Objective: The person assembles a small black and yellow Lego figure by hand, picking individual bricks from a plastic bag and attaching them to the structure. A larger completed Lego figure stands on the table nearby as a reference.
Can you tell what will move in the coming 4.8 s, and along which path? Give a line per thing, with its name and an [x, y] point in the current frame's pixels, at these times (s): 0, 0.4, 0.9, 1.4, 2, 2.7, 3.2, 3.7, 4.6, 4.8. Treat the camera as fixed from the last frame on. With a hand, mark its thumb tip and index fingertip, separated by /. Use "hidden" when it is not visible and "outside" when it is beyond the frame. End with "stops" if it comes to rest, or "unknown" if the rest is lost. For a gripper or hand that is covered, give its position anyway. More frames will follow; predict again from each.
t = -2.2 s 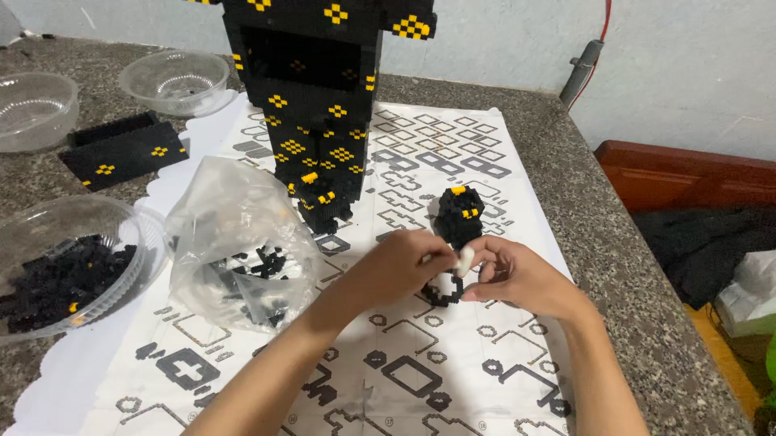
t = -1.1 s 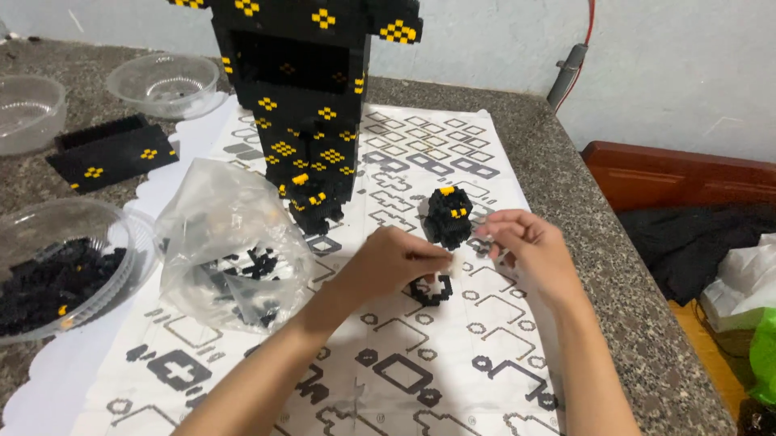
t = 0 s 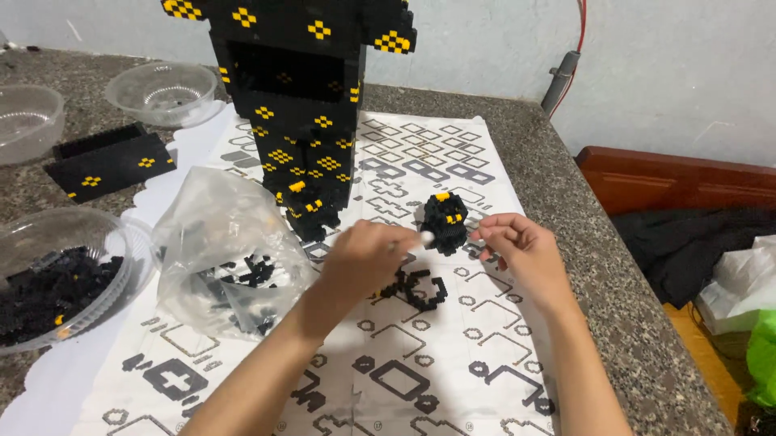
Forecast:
black brick ring: [424, 291] [424, 291] [427, 294] [441, 274] [442, 273] [447, 265] [452, 258] stops
small white plastic hammer tool: [423, 239] hidden hidden hidden hidden hidden [380, 245] stops
left hand: [410, 241]/[420, 240] [414, 252]/[402, 250] [419, 274]/[418, 270] [437, 251]/[437, 250] [441, 247]/[443, 242] [408, 236]/[411, 226] [209, 298]/[225, 281] [232, 285]/[229, 277] [249, 288]/[265, 266] [248, 292]/[267, 260]
right hand: [482, 237]/[478, 226] [486, 233]/[484, 222] [488, 234]/[482, 225] [464, 258]/[457, 245] [468, 286]/[458, 240] [470, 278]/[461, 238] [472, 264]/[458, 234] [472, 262]/[459, 231] [475, 264]/[466, 229] [476, 264]/[466, 228]

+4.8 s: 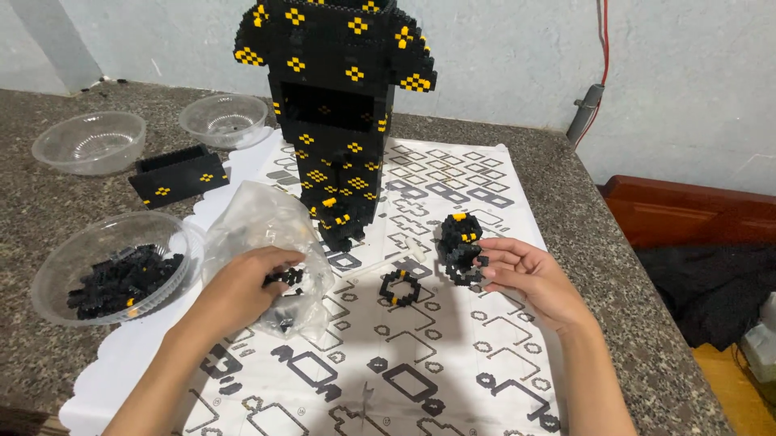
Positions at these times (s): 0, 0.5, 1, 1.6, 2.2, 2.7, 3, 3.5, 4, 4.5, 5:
clear plastic bag of bricks: [267, 254] [258, 247] [263, 249] [262, 252] [258, 258] [252, 265] [254, 266] [254, 267] [242, 270] stops
left hand: [282, 287]/[300, 261] [246, 283]/[259, 233] [278, 258]/[288, 247] [260, 268]/[277, 258] [278, 329]/[267, 313] [257, 316]/[252, 299] [252, 320]/[259, 286] [249, 311]/[260, 286] [228, 316]/[244, 269] [234, 304]/[238, 271] [239, 309]/[243, 276]

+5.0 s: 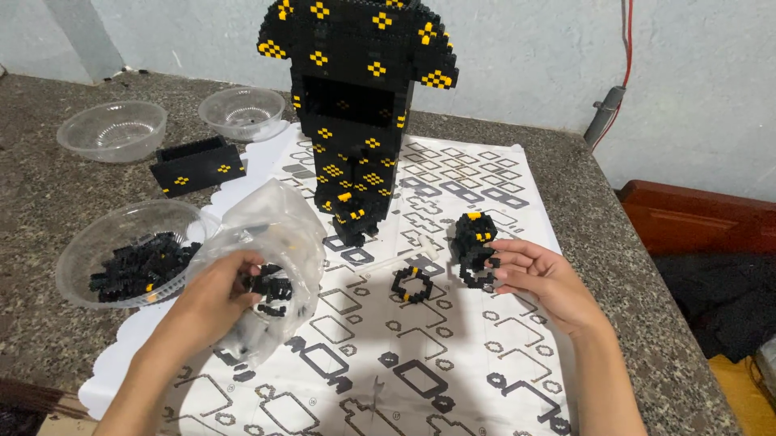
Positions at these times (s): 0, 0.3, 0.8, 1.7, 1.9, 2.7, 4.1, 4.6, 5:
left hand: [254, 299]/[259, 267] [256, 296]/[257, 265] [254, 299]/[267, 276] [240, 288]/[254, 271] [232, 313]/[249, 271] [212, 311]/[231, 253] [204, 287]/[239, 256] [258, 285]/[269, 289] [248, 256]/[248, 256]

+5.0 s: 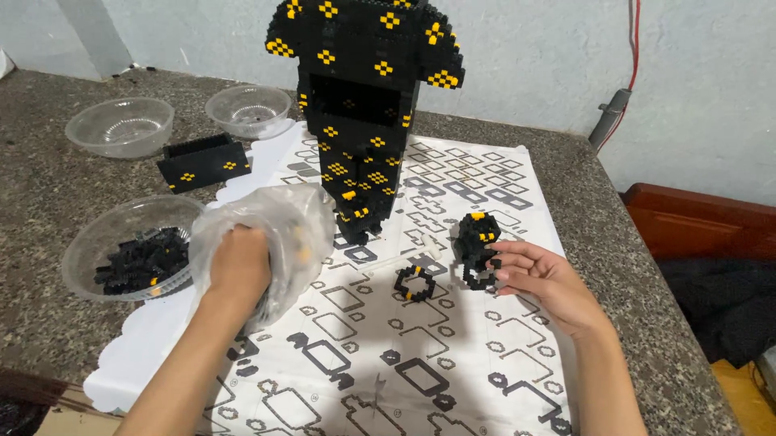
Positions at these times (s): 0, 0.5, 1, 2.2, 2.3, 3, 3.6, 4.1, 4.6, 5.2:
black brick ring: [481, 271] [482, 271] [476, 270] [463, 269] [463, 271] [468, 275] stops
left hand: [252, 253]/[252, 253] [253, 272]/[267, 253] [302, 274]/[309, 252] [469, 250]/[476, 249] [469, 251]/[478, 246] [469, 266]/[475, 251] [468, 262]/[470, 249] stops
right hand: [499, 279]/[493, 246] [501, 279]/[494, 246] [494, 278]/[485, 248] [481, 274]/[479, 241] [485, 273]/[481, 239] stops

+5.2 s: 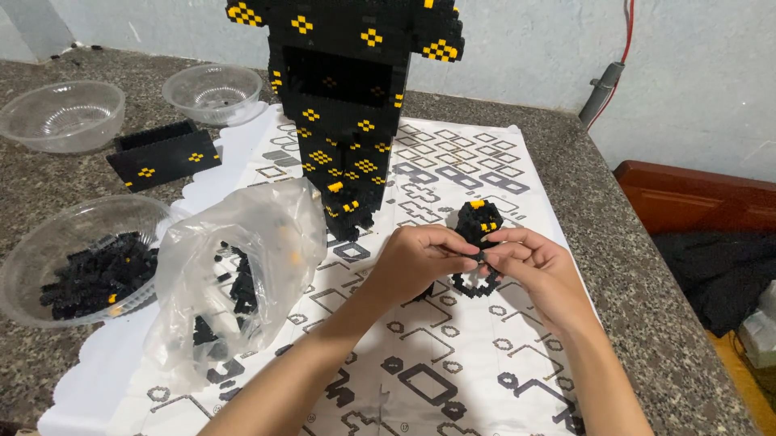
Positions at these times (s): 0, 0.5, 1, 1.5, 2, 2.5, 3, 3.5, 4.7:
black brick ring: [475, 276] [478, 279] [479, 279] [477, 281] [476, 284] [474, 266] [467, 268] [466, 268] [470, 296]
left hand: [473, 265]/[473, 251] [473, 268]/[476, 251] [471, 261]/[473, 247] [472, 260]/[474, 249] [471, 267]/[473, 254] [471, 255]/[469, 237] [466, 248]/[472, 237] [471, 247]/[473, 238] [420, 241]/[420, 237]
right hand: [489, 264]/[488, 236] [489, 262]/[487, 235] [492, 262]/[489, 235] [492, 263]/[486, 236] [488, 265]/[483, 241] [493, 257]/[482, 234] [479, 260]/[480, 234] [480, 265]/[484, 232] [479, 313]/[468, 271]

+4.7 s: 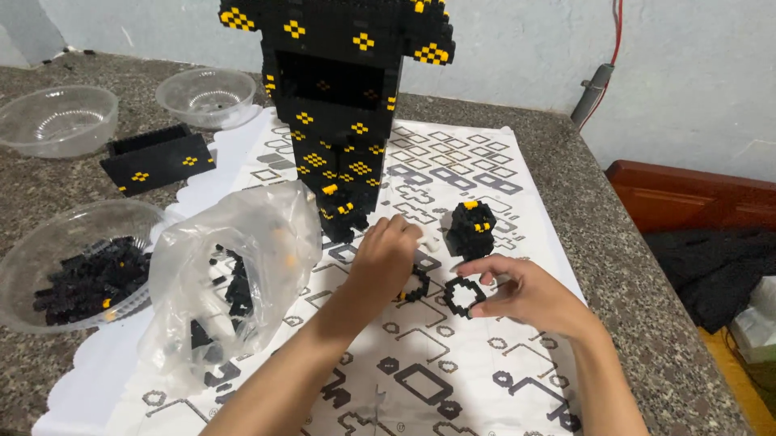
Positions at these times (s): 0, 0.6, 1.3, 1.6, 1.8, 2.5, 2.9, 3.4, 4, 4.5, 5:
black brick ring: [464, 297] [464, 298] [463, 299] [463, 297] [464, 299] [477, 292] [502, 252] [479, 264] [483, 263] [480, 258] [470, 255]
small white plastic hammer tool: [426, 242] [481, 261] [471, 266] [476, 261] [472, 271] [440, 231] hidden hidden hidden hidden hidden
left hand: [415, 243]/[414, 239] [467, 262]/[477, 261] [458, 265]/[466, 261] [463, 264]/[465, 266] [465, 268]/[465, 274] [429, 237]/[435, 227] [420, 248]/[422, 242] [464, 270]/[461, 260] [464, 275]/[464, 254] [464, 267]/[463, 252] [461, 273]/[460, 257]
right hand: [474, 313]/[462, 272] [470, 313]/[465, 269] [473, 313]/[465, 268] [469, 315]/[463, 269] [471, 313]/[466, 266] [472, 302]/[469, 280] [512, 256]/[510, 243] [498, 256]/[489, 246] [506, 248]/[493, 244] [507, 251]/[492, 238] [501, 257]/[497, 229]

